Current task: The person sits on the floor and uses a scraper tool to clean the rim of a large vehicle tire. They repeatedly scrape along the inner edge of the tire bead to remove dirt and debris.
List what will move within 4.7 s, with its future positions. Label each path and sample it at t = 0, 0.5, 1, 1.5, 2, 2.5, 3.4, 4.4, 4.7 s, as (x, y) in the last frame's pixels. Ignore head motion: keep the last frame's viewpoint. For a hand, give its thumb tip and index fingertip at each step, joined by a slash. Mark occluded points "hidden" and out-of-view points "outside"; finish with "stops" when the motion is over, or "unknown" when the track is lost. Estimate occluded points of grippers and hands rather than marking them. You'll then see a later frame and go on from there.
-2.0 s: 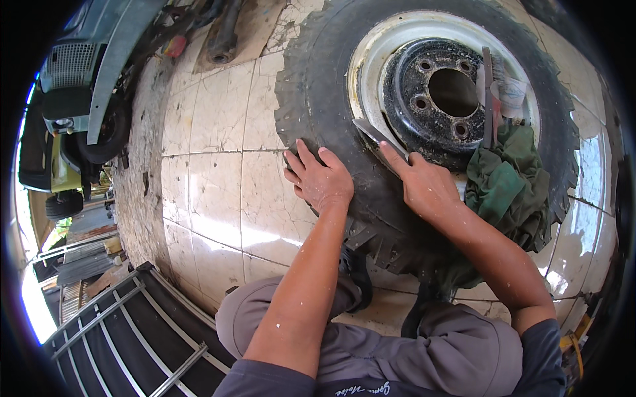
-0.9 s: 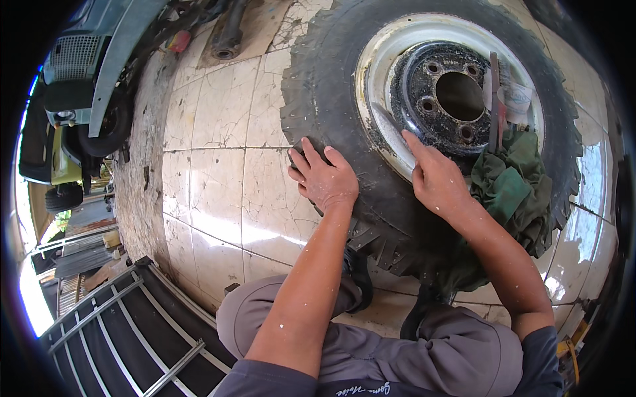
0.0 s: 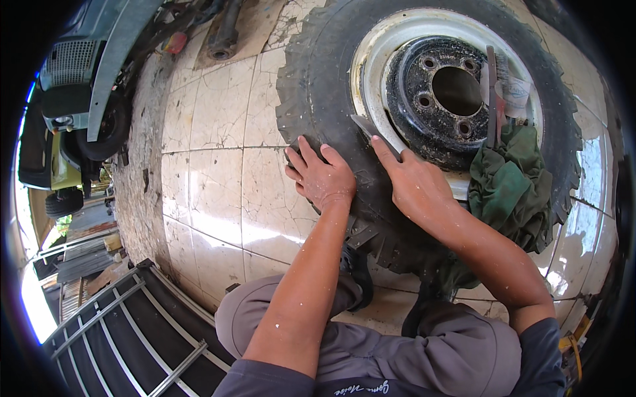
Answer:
flat metal scraper with blue handle: (376, 137) (371, 135) (380, 138) (387, 130) (385, 134) (382, 139) (384, 138) (400, 133) (399, 132)
right hand: (402, 174)/(381, 140) (404, 176)/(382, 141) (404, 177)/(382, 140) (407, 170)/(391, 130) (404, 173)/(392, 135) (405, 170)/(389, 134) (406, 170)/(392, 134) (414, 150)/(408, 123) (416, 151)/(407, 124)

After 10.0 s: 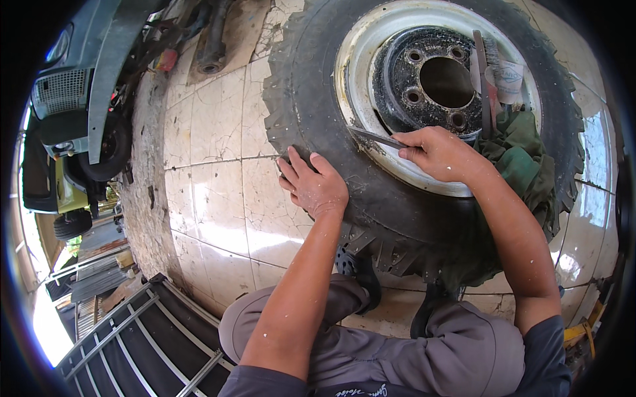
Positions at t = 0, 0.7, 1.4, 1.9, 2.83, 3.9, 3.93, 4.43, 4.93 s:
flat metal scraper with blue handle: (383, 140) (385, 135) (378, 136) (370, 136) (372, 138) (365, 129) (362, 129) (363, 126) (362, 132)
right hand: (403, 153)/(395, 140) (400, 146)/(392, 137) (399, 158)/(388, 133) (398, 165)/(383, 137) (408, 170)/(390, 141) (397, 161)/(373, 131) (397, 162)/(372, 131) (399, 163)/(374, 130) (399, 168)/(374, 135)

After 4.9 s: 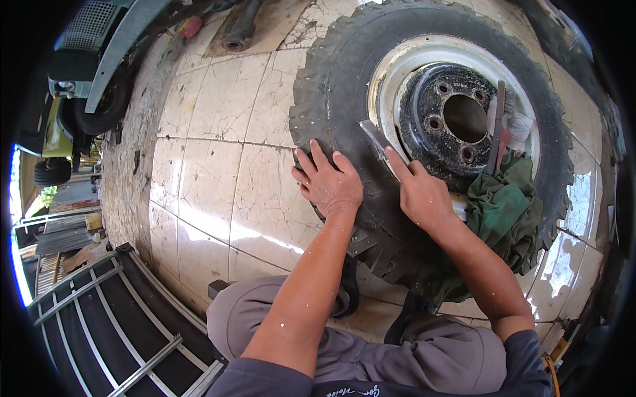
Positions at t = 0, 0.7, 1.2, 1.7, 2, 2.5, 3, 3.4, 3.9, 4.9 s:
flat metal scraper with blue handle: (383, 144) (384, 145) (383, 142) (389, 139) (383, 138) (381, 136) (378, 133) (383, 135) (382, 132) (427, 135)
right hand: (409, 183)/(393, 149) (410, 183)/(390, 150) (407, 180)/(389, 144) (407, 178)/(390, 142) (403, 178)/(387, 142) (399, 179)/(385, 142) (396, 176)/(382, 140) (396, 172)/(385, 136) (395, 169)/(383, 134) (431, 156)/(431, 137)

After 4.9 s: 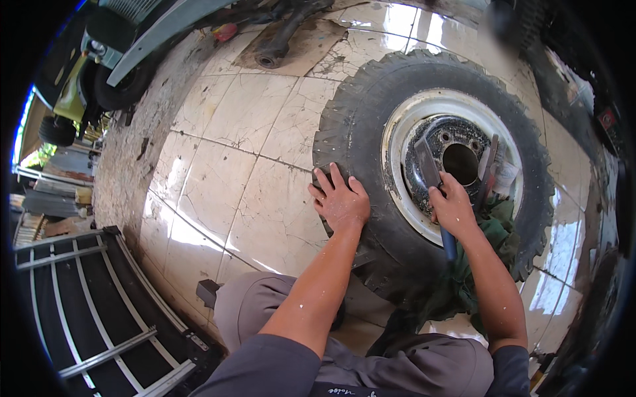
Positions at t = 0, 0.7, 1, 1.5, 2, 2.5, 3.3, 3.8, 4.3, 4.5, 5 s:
flat metal scraper with blue handle: (431, 174) (409, 189) (404, 185) (405, 176) (406, 175) (404, 174) (407, 186) (401, 177) stops
left hand: (352, 179)/(331, 165) (363, 202)/(338, 194) stops
right hand: (432, 191)/(434, 175) (420, 210)/(414, 192) (412, 205)/(409, 189) (412, 195)/(409, 180) (409, 196)/(407, 178) (407, 192)/(405, 176) (408, 205)/(415, 183) (403, 194)/(407, 171) (403, 195)/(405, 169) (404, 195)/(405, 168) (407, 199)/(408, 172)

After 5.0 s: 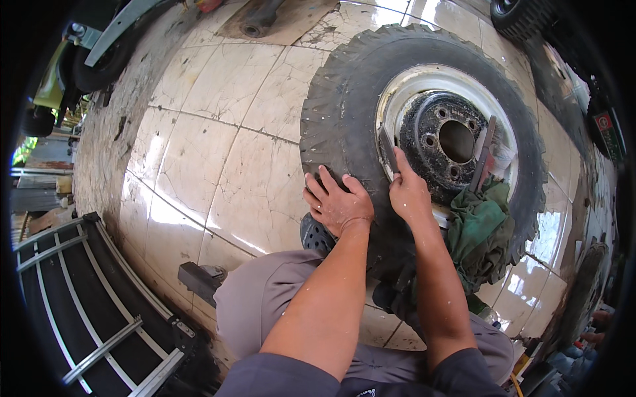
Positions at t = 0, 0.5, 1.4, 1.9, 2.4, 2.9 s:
flat metal scraper with blue handle: (390, 155) (390, 150) (391, 151) (392, 148) (390, 152) (401, 148)

